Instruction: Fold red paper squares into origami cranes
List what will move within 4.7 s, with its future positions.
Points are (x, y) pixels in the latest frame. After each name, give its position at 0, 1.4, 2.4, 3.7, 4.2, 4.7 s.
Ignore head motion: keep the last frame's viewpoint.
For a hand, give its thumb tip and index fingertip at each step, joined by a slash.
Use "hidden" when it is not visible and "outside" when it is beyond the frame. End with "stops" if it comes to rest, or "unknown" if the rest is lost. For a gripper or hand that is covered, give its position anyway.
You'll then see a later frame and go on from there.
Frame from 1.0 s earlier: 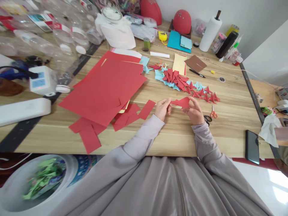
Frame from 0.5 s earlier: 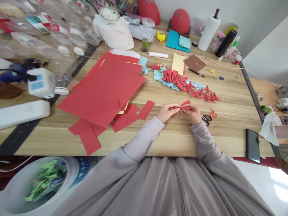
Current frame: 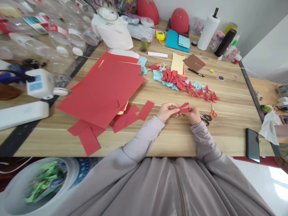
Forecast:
right hand: (180, 111)/(181, 111) (181, 113)/(180, 111) (181, 108)/(184, 107) (179, 110)/(180, 110) (182, 106)/(180, 109) (187, 103)/(184, 109)

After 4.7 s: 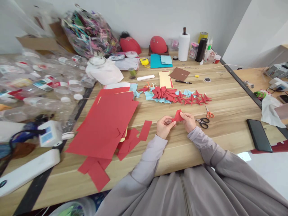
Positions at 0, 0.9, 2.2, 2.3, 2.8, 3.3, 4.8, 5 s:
partly folded red paper crane: (178, 116) (178, 116) (180, 115) (179, 116) (177, 114) (176, 113) (183, 115) (184, 114)
left hand: (177, 122)/(173, 120) (177, 121)/(173, 116) (177, 122)/(173, 116) (178, 122)/(173, 115) (174, 119)/(170, 114) (173, 118)/(168, 114) (178, 121)/(174, 117) (178, 122)/(175, 116)
right hand: (180, 113)/(179, 118) (178, 114)/(178, 120) (177, 116)/(178, 120) (179, 113)/(177, 118) (182, 111)/(179, 117) (182, 111)/(181, 117) (175, 118)/(179, 119) (176, 117)/(179, 118)

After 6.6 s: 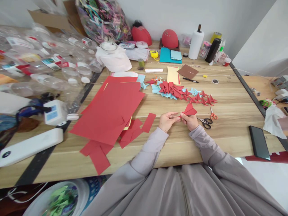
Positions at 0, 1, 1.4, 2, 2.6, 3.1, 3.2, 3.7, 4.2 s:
partly folded red paper crane: (189, 110) (191, 110) (189, 110) (192, 109) (188, 111) (189, 110) (189, 110) (196, 107) (187, 111)
left hand: (181, 119)/(179, 114) (178, 115)/(177, 113) (181, 118)/(178, 112) (178, 116)/(177, 112) (181, 119)/(180, 112) (180, 120)/(179, 112) (180, 119)/(178, 111) (176, 114)/(173, 109) (183, 120)/(181, 111)
right hand: (181, 113)/(183, 117) (182, 112)/(185, 117) (181, 113)/(183, 118) (183, 111)/(186, 117) (179, 114)/(181, 119) (181, 113)/(183, 117) (182, 112)/(184, 116) (188, 107)/(190, 112) (182, 113)/(182, 113)

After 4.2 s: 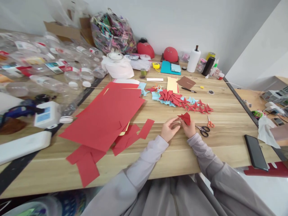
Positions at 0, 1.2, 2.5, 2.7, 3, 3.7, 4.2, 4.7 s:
partly folded red paper crane: (185, 118) (171, 119) (170, 121) (170, 121) (170, 122) stops
left hand: (181, 126)/(180, 118) (175, 120)/(173, 118) (176, 123)/(176, 122) stops
right hand: (181, 120)/(180, 120) (177, 119)/(179, 119) (176, 124)/(177, 122) stops

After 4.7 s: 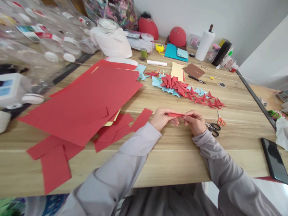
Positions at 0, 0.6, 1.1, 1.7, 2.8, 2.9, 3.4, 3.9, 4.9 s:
left hand: (181, 117)/(181, 114) (179, 115)/(179, 107) (181, 115)/(179, 114) (170, 106)/(175, 106) (183, 120)/(181, 116) (182, 121)/(181, 116) (181, 121)/(180, 118) (180, 120)/(178, 117) (180, 118)/(179, 118)
right hand: (183, 117)/(185, 116) (184, 116)/(185, 117) (182, 116)/(182, 114) (183, 116)/(183, 115) (182, 119)/(179, 119) (181, 120)/(179, 116) (181, 121)/(180, 118) (179, 122)/(178, 118) (180, 120)/(179, 119)

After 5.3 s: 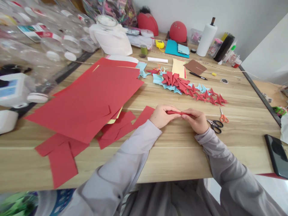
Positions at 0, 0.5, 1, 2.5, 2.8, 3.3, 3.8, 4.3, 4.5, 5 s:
left hand: (181, 115)/(181, 113) (181, 115)/(181, 114) (182, 115)/(181, 113) (181, 117)/(181, 103) (181, 114)/(180, 109) (180, 114)/(177, 112) (177, 107)/(178, 107) (184, 115)/(181, 112) (183, 115)/(180, 113) (182, 111)/(180, 113)

